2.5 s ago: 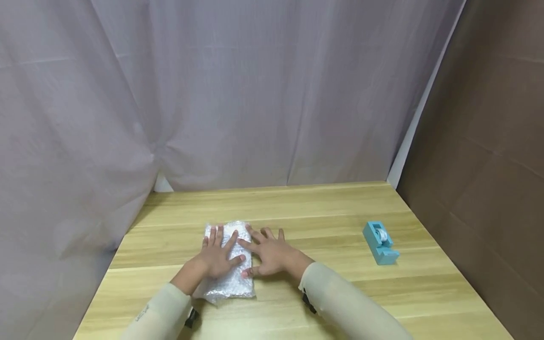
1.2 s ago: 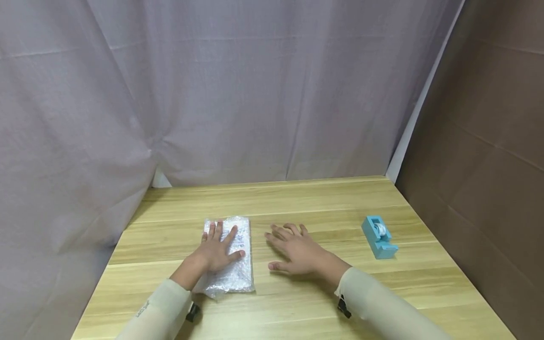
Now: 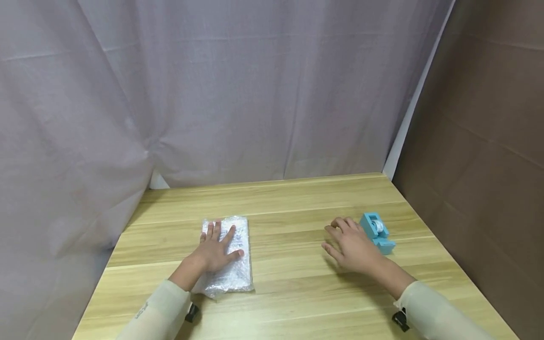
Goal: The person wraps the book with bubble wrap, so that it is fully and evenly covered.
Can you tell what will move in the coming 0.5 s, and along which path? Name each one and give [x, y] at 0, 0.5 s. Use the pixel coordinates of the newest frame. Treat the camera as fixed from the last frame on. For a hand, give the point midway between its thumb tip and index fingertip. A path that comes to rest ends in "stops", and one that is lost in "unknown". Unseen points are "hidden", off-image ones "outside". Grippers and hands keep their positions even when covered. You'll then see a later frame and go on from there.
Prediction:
right hand: [332, 235] [355, 235]

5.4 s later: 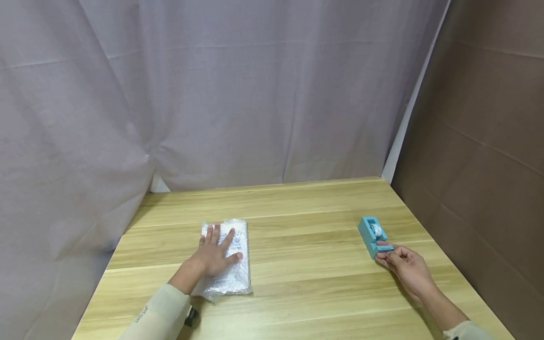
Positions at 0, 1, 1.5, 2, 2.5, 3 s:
piece of clear tape: hidden [384, 246] [385, 245] [387, 244] [385, 240] [357, 237]

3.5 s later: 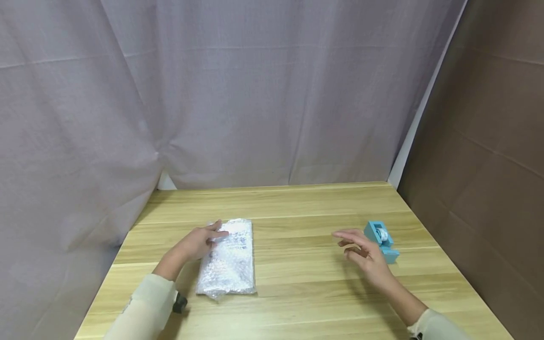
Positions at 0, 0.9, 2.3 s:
piece of clear tape: hidden [294, 235] [248, 237]

